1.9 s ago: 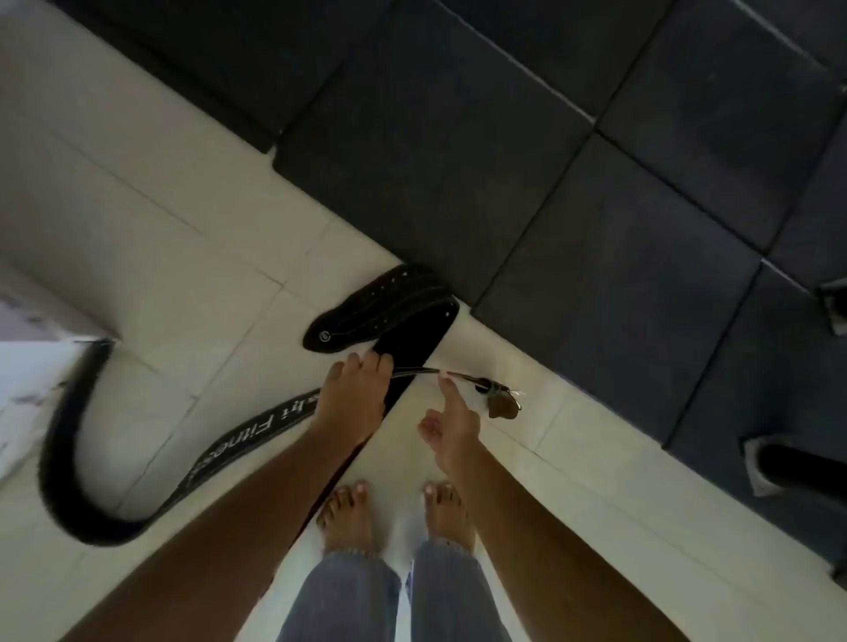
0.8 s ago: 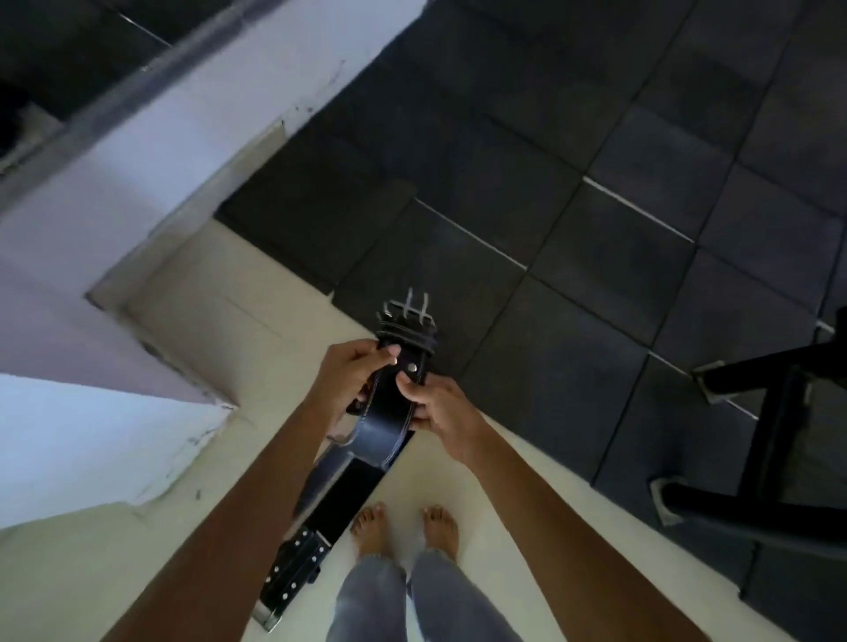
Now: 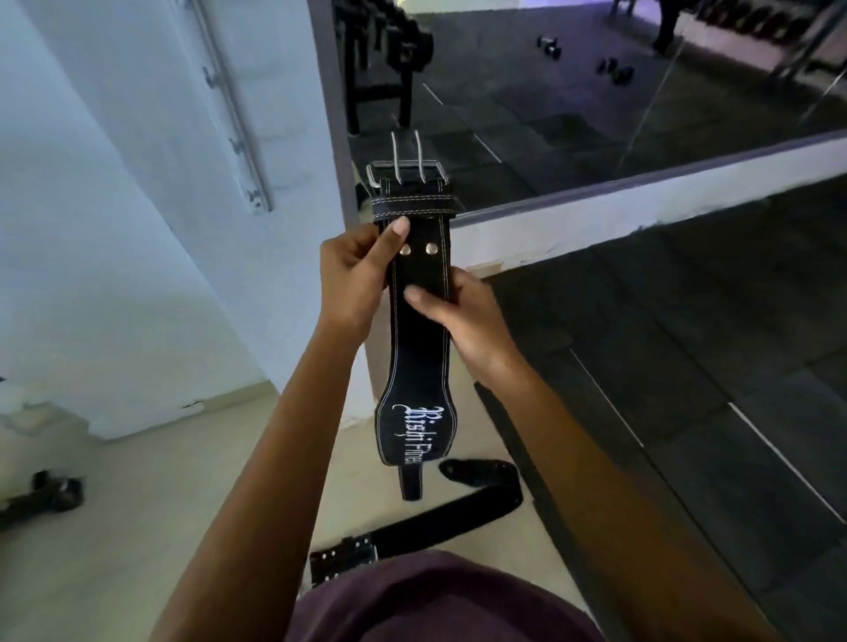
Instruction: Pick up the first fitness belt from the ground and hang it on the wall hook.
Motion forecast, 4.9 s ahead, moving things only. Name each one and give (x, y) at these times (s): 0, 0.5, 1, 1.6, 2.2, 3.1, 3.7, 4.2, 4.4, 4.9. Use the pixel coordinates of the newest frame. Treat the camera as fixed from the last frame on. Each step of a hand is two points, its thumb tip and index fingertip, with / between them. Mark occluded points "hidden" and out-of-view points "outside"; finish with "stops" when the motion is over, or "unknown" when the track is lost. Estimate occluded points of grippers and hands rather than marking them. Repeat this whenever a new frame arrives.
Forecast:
black Rishi Fitness leather belt: (417, 430) (302, 446) (315, 436) (368, 413) (346, 437) (348, 421) (296, 375) (232, 61) outside outside
left hand: (408, 220)/(404, 262) (284, 225)/(286, 272) (266, 219)/(269, 270) (308, 267)/(309, 295) (292, 278)/(223, 220) (276, 228)/(232, 176) (205, 92)/outside unknown
right hand: (408, 297)/(408, 284) (301, 235)/(295, 225) (286, 248)/(275, 244) (306, 228)/(294, 224) (303, 263)/(293, 257) (284, 225)/(313, 135) (234, 81)/outside outside unknown

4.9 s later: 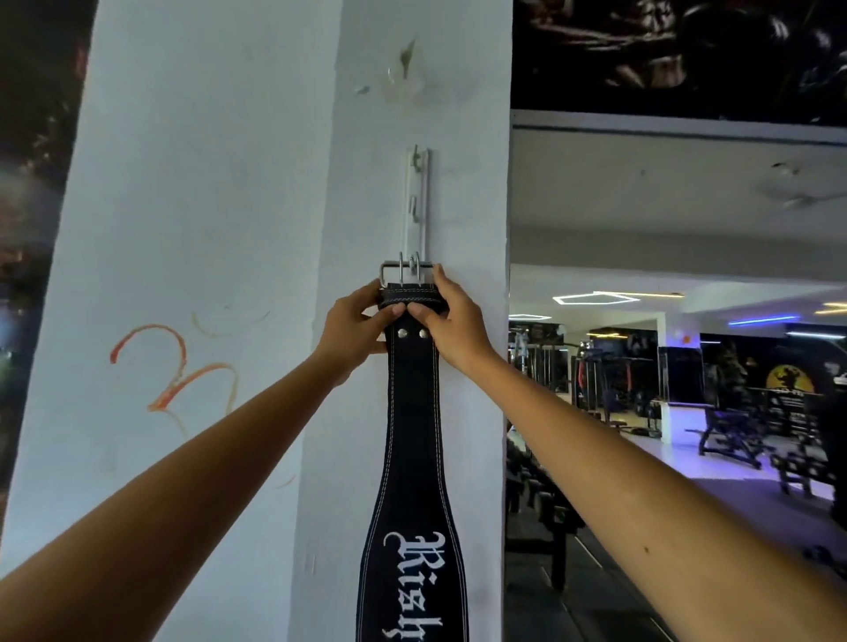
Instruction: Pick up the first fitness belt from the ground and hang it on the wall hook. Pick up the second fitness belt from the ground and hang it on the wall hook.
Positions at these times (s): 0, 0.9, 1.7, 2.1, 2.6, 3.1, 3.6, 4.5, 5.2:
black Rishi Fitness leather belt: (413, 563) outside stops
left hand: (402, 307)/(403, 280) outside/(484, 625) outside outside unknown
right hand: (410, 308)/(435, 268) outside/(516, 601) outside outside unknown

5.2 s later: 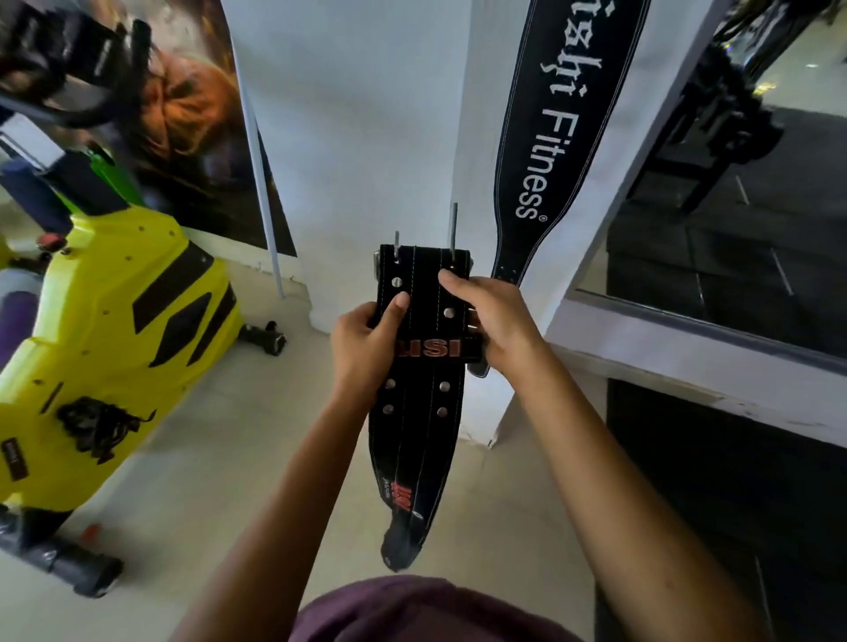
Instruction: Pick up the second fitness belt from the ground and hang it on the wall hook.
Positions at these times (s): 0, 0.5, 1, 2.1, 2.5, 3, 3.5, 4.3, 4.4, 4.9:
black USI belt with red logo: (417, 430) (425, 423) (407, 416) (430, 450) (434, 446) (432, 464) (432, 474) (429, 368) (440, 344) (574, 52)
left hand: (408, 289)/(397, 326) (419, 278)/(407, 315) (414, 286)/(399, 326) (425, 350)/(423, 347) (432, 362)/(435, 348) (419, 343)/(432, 343) (413, 330)/(440, 342) (433, 194)/(450, 226) (455, 129)/(475, 159) outside
right hand: (435, 279)/(435, 291) (435, 350)/(439, 320) (434, 339)/(429, 333) (437, 365)/(445, 344) (442, 376)/(450, 354) (451, 365)/(451, 339) (512, 316)/(463, 338) (516, 229)/(501, 228) (542, 166)/(525, 165) outside

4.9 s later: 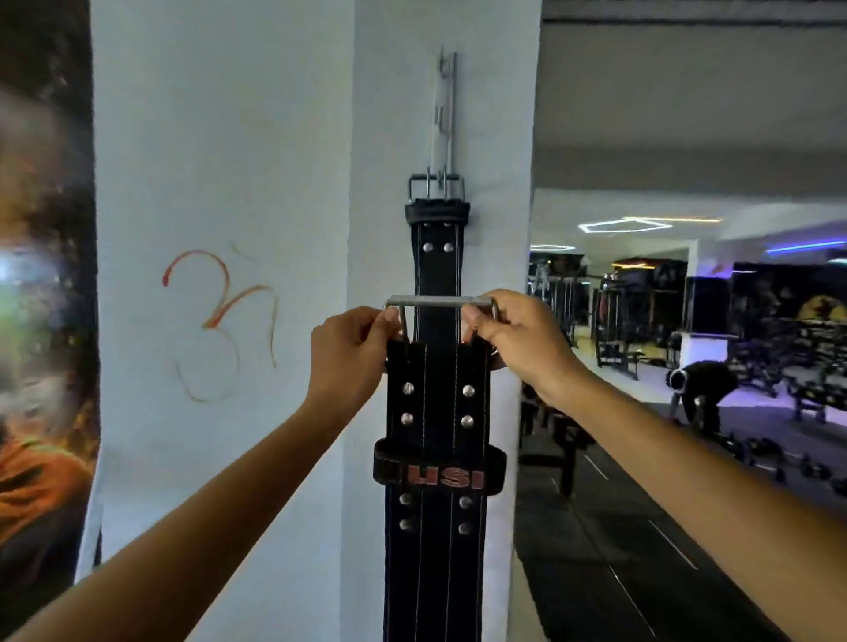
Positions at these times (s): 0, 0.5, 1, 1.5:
black USI belt with red logo: (434, 556) (441, 363) (421, 322) (432, 369)
left hand: (392, 304)/(400, 337) (409, 108)/(411, 138) (399, 112)/(400, 145) (390, 139)/(395, 154)
right hand: (465, 308)/(462, 323) (472, 118)/(468, 114) (465, 118)/(458, 113) (465, 134)/(458, 126)

